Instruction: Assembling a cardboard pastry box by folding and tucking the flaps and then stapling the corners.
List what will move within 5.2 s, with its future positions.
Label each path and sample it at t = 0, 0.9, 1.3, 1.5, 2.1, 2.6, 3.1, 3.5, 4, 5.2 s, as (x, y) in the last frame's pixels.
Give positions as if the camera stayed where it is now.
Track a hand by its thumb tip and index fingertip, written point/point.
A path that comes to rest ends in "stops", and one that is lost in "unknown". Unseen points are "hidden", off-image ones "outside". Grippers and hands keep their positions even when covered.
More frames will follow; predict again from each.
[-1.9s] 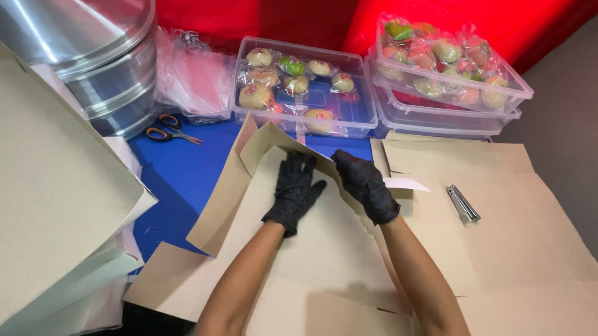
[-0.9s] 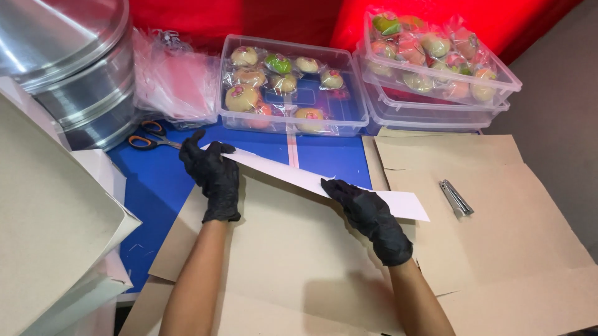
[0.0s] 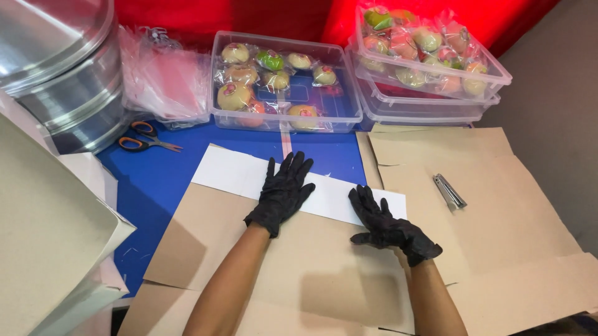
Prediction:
left hand: (314, 186)/(313, 161) (257, 162)/(251, 140) (282, 166)/(280, 151) (281, 166)/(275, 157) (275, 167)/(267, 156) (267, 159)/(264, 133) (220, 166)/(203, 145) (206, 164)/(185, 151) (237, 175)/(225, 166) (334, 146)/(336, 135)
right hand: (350, 231)/(349, 196) (354, 163)/(366, 135) (320, 161)/(324, 130) (321, 158)/(322, 127) (326, 152)/(327, 120) (327, 156)/(345, 129) (333, 176)/(340, 149) (292, 200)/(267, 172) (316, 157)/(312, 139) (341, 148)/(355, 129)

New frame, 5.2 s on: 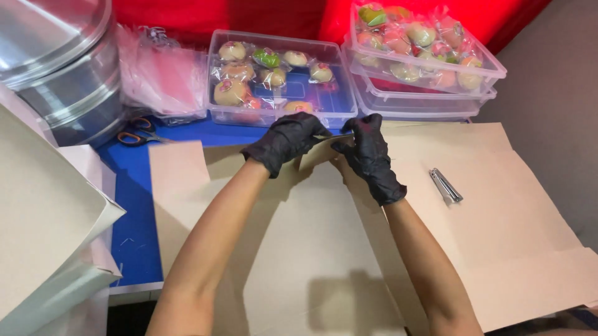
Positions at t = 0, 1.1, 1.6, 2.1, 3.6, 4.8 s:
brown cardboard pastry box: (294, 257) (274, 240) (276, 238) (273, 237) (273, 242) (275, 234)
small metal stapler: (446, 187) (446, 187) (446, 187) (446, 187) (348, 127) (326, 126)
left hand: (324, 143)/(326, 132) (324, 192)/(320, 167) (308, 145)/(308, 124) (309, 144)/(305, 133) (268, 136)/(286, 139) (312, 145)/(310, 132)
right hand: (332, 145)/(346, 126) (323, 144)/(331, 139) (325, 145)/(332, 140) (321, 145)/(328, 142) (344, 128)/(341, 111) (318, 136)/(323, 120)

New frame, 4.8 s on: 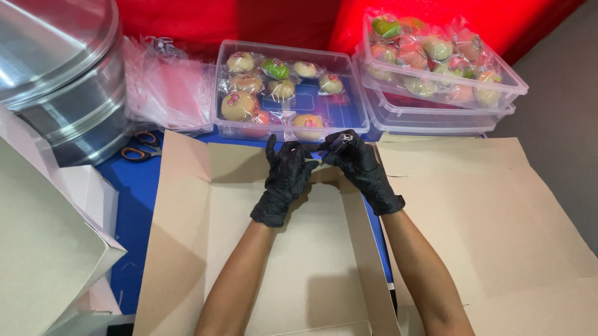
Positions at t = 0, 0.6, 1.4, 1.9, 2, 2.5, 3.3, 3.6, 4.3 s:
brown cardboard pastry box: (280, 257) (282, 259) (280, 257) (283, 258) (286, 259) (300, 258) (295, 267) (305, 269) (314, 262)
small metal stapler: (336, 146) (342, 146) (338, 149) (341, 149) (342, 149) (372, 161) (378, 160) (356, 164) (317, 148)
left hand: (320, 162)/(318, 147) (328, 167)/(327, 140) (331, 163)/(327, 141) (324, 159)/(323, 143) (300, 149)/(302, 131) (224, 153)/(218, 136) (223, 174)/(224, 159) (256, 165)/(261, 144) (268, 160)/(272, 152)
right hand: (328, 155)/(333, 138) (325, 155)/(333, 142) (325, 158)/(329, 153) (324, 160)/(328, 154) (327, 160)/(331, 153) (355, 168)/(360, 159) (361, 170)/(368, 162) (342, 178)/(348, 168) (303, 160)/(308, 151)

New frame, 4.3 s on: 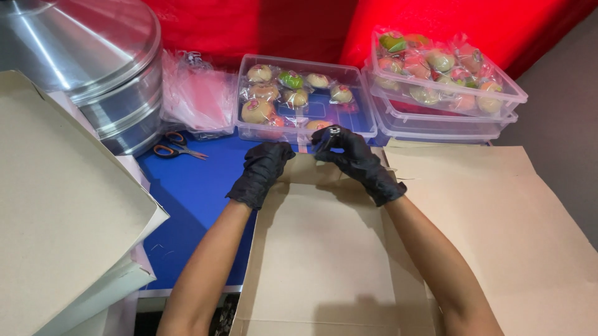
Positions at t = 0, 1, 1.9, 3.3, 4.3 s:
brown cardboard pastry box: (322, 254) (325, 252) (325, 254) (327, 251) (313, 246)
small metal stapler: (327, 139) (310, 142) (306, 138) (332, 129) (410, 162)
left hand: (281, 160)/(285, 153) (283, 155)/(287, 149) (285, 155)/(290, 146) (282, 218)/(272, 191) (323, 182)/(303, 175)
right hand: (314, 156)/(318, 148) (296, 153)/(303, 146) (294, 149)/(298, 135) (317, 134)/(327, 131) (398, 167)/(410, 163)

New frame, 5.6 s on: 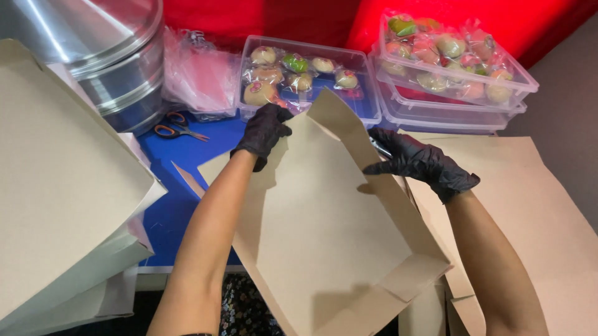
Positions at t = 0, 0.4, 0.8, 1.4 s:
brown cardboard pastry box: (318, 215) (322, 234) (297, 256) (297, 245)
small metal stapler: (380, 147) (373, 140) (354, 158) (354, 150)
left hand: (291, 137)/(290, 119) (315, 138)/(314, 119) (339, 169)/(331, 160) (335, 210)/(331, 189)
right hand: (369, 175)/(359, 133) (362, 156)/(359, 122) (347, 171)/(347, 149) (350, 165)/(353, 146)

